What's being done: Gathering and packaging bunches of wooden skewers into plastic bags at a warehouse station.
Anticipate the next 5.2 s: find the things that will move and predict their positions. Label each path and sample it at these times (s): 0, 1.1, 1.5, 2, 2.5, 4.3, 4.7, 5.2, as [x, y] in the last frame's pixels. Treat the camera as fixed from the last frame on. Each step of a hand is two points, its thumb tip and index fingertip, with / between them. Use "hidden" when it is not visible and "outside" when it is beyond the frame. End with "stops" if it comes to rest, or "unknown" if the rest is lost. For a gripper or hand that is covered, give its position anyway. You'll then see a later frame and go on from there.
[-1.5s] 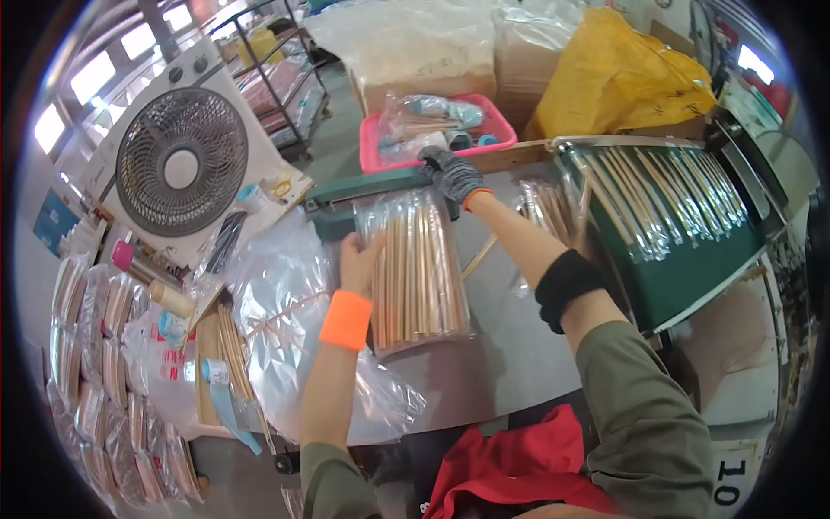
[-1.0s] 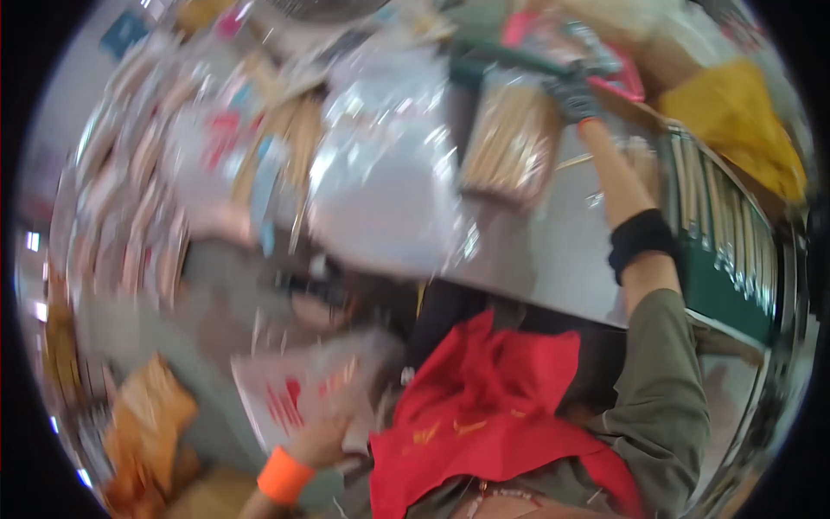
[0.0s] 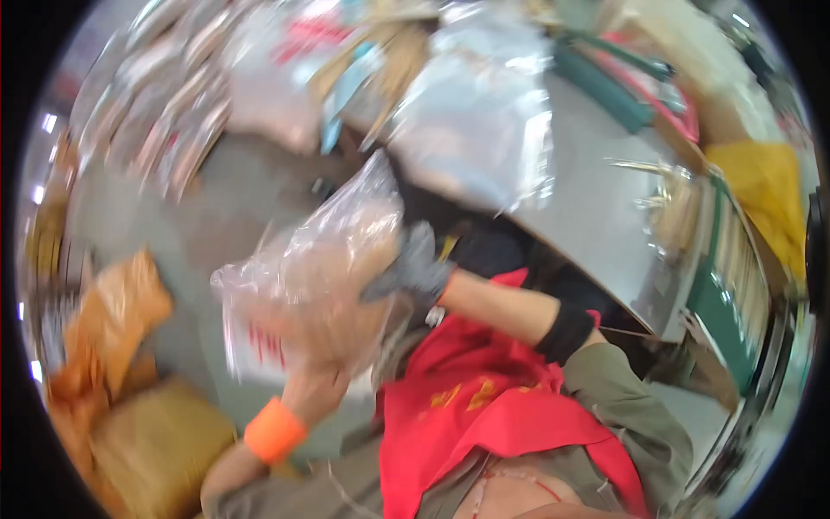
clear pack of wooden skewers: [340, 279] [390, 296] hidden hidden hidden hidden hidden hidden
plastic bag with red print: [311, 272] [396, 287] hidden hidden hidden hidden hidden hidden
bunch of wrapped wooden skewers: [674, 210] [662, 185] [636, 196] [618, 182] [604, 199] [579, 187] [590, 182] [575, 180]
left hand: [344, 385]/[347, 374] [390, 263]/[400, 236] [374, 356]/[384, 339] [627, 195]/[625, 170] [596, 188]/[590, 162] [585, 205]/[582, 165] [597, 186]/[596, 150] [578, 196]/[577, 161]
right hand: [363, 296]/[350, 231] [664, 180]/[684, 172] [645, 201]/[673, 207] [618, 203]/[625, 204] [644, 216]/[651, 220] [642, 201]/[659, 196] [632, 220]/[647, 214] [603, 222]/[622, 211]

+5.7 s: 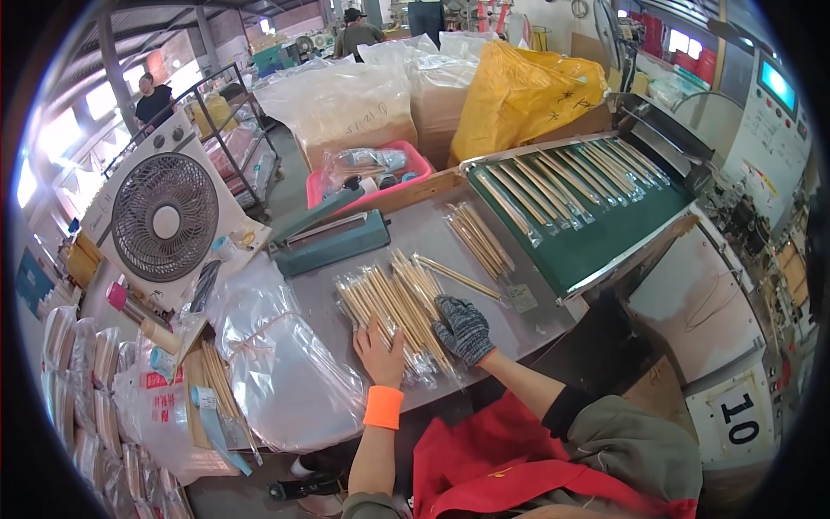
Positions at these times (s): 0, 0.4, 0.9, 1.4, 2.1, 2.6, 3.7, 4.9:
bunch of wrapped wooden skewers: [396, 315] [397, 315] [395, 312] [397, 316] [416, 311] hidden [427, 296] [458, 434]
right hand: [438, 325]/[442, 301] [438, 325]/[443, 300] [437, 325]/[442, 300] [438, 327]/[442, 301] [477, 258]/[490, 240] [473, 251]/[473, 223] [512, 203]/[510, 199] [466, 403]/[465, 365]

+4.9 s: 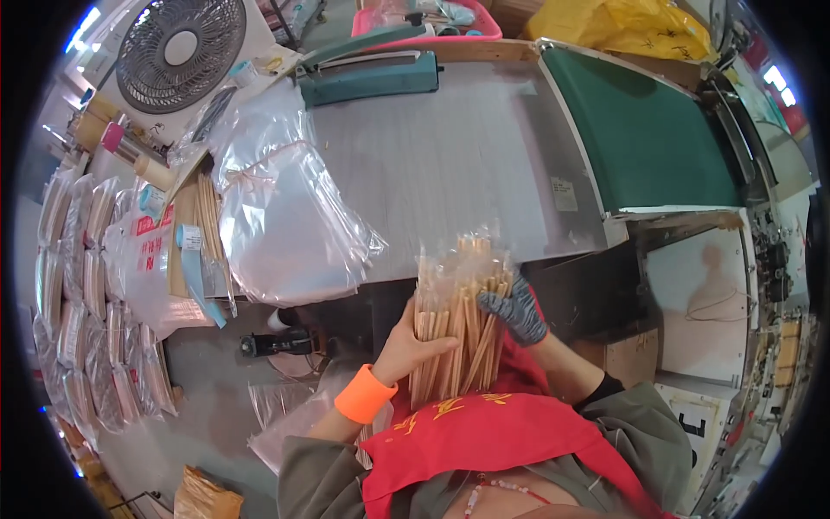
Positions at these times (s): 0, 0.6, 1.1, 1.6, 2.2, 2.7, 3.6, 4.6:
bunch of wrapped wooden skewers: [459, 324] [456, 335] [448, 331] [457, 331] [446, 337] [453, 340] [446, 335] [436, 311]
clear plastic bag: hidden hidden [295, 237] [289, 224] [308, 240] [318, 247] [389, 251] [430, 278]
left hand: [455, 342]/[427, 286] [457, 297]/[427, 274] [308, 275]/[302, 273] [320, 273]/[312, 270] [394, 254]/[396, 251] [404, 307]/[404, 287] [397, 289]/[401, 290] [408, 358]/[411, 353]
right hand: [480, 291]/[489, 246] [429, 286]/[412, 269] [434, 273]/[421, 265] [457, 271]/[443, 260] [429, 271]/[415, 264] [438, 286]/[424, 281] [405, 279]/[409, 244] [496, 338]/[487, 331]

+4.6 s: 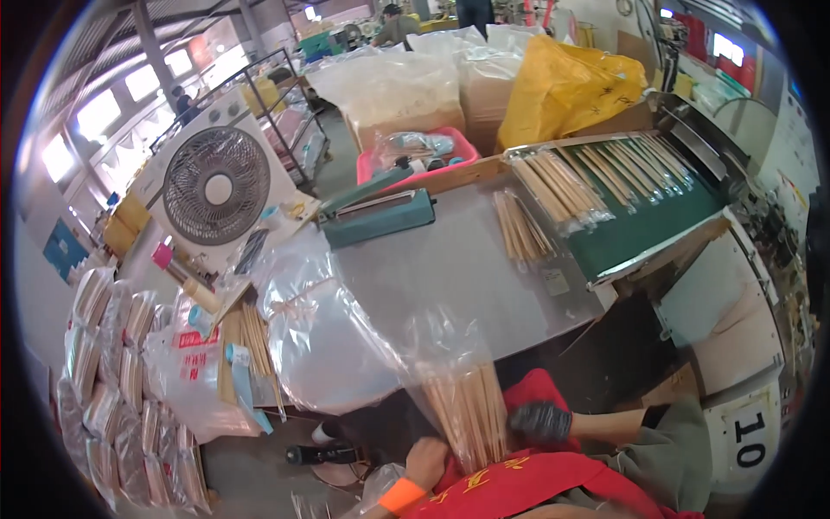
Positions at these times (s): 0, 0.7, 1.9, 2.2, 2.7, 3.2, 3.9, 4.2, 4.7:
plastic bag with red print: [380, 485] [380, 485] hidden hidden [378, 503] [378, 506] [376, 512] [380, 504] [393, 485]
bunch of wrapped wooden skewers: [464, 409] [411, 313] [426, 295] [401, 264] [398, 265] [400, 364] [352, 503] [408, 509] [399, 473]
clear plastic bag: [454, 383] [405, 303] [420, 283] [401, 258] [398, 262] [397, 356] [351, 498] [408, 507] [399, 471]
left hand: [443, 449]/[445, 444] [333, 307]/[337, 303] [407, 271]/[409, 268] [377, 241]/[382, 245] outside/[402, 518] [417, 501]/[403, 479] outside outside [387, 484]/[372, 466]
right hand: [521, 419]/[511, 415] [477, 268]/[463, 263] [396, 173]/[395, 153] [390, 184]/[389, 175] [404, 197]/[407, 180] [408, 341]/[393, 331] [369, 493]/[342, 488] [397, 502]/[390, 502] outside

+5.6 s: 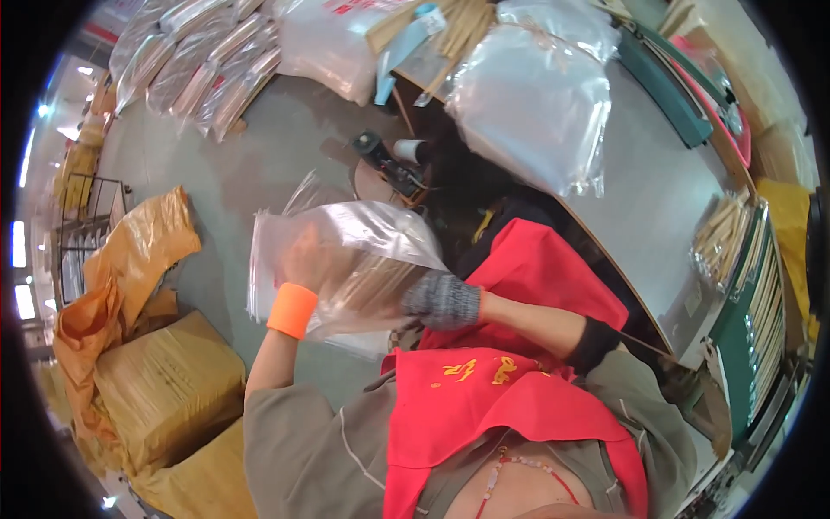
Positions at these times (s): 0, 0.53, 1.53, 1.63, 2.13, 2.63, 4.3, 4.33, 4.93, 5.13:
plastic bag with red print: [357, 266] [414, 279] [430, 253] stops
bunch of wrapped wooden skewers: [370, 285] [387, 276] hidden hidden hidden hidden hidden hidden hidden hidden
clear plastic bag: [370, 283] [388, 274] hidden hidden hidden hidden hidden hidden hidden hidden
bunch of wrapped wooden skewers: [721, 237] [721, 237] [721, 237] [721, 237] [715, 217] [651, 181] [661, 202] stops
left hand: [337, 258]/[329, 236] [425, 309]/[423, 299] [632, 215]/[639, 199] [662, 200]/[669, 178] [712, 237]/[713, 196] [628, 171]/[611, 129] [632, 183]/[629, 148] [632, 183]/[629, 149] [624, 176]/[625, 151] [624, 177]/[620, 147]
right hand: [409, 329]/[414, 313] [448, 343]/[445, 334] [683, 300]/[693, 302] [676, 293]/[691, 295] [696, 242]/[705, 253] [687, 214]/[697, 220] [722, 234]/[728, 234] [713, 237]/[722, 235] [765, 274]/[778, 273] [768, 345]/[768, 354]

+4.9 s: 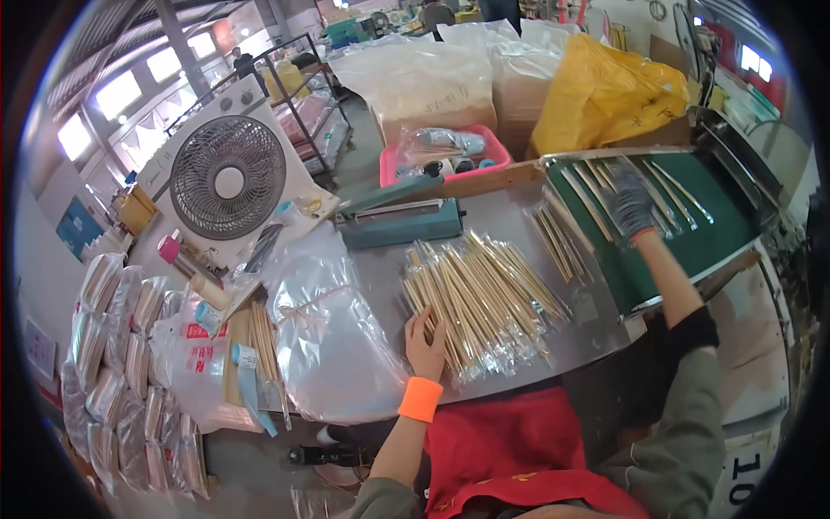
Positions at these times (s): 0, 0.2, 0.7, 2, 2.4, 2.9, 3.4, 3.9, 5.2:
bunch of wrapped wooden skewers: [480, 305] [482, 300] [487, 300] [489, 436] [486, 448] [490, 448] [484, 447] [484, 448] [479, 429]
clear plastic bag: hidden hidden hidden hidden hidden [351, 364] [366, 347] [403, 365] [482, 404]
left hand: [446, 324]/[430, 306] [446, 326]/[424, 309] [449, 319]/[424, 301] [499, 430]/[465, 392] [512, 411]/[478, 382] [403, 409]/[393, 402] [385, 352]/[386, 353] [454, 389]/[451, 387] [448, 422]/[452, 417]
right hand: [614, 192]/[620, 171] [685, 186]/[693, 186] [612, 200]/[609, 195] [522, 388]/[521, 359] [485, 395]/[464, 365] [496, 387]/[483, 384] [482, 386]/[470, 382] [462, 392]/[455, 378] [532, 408]/[527, 402]

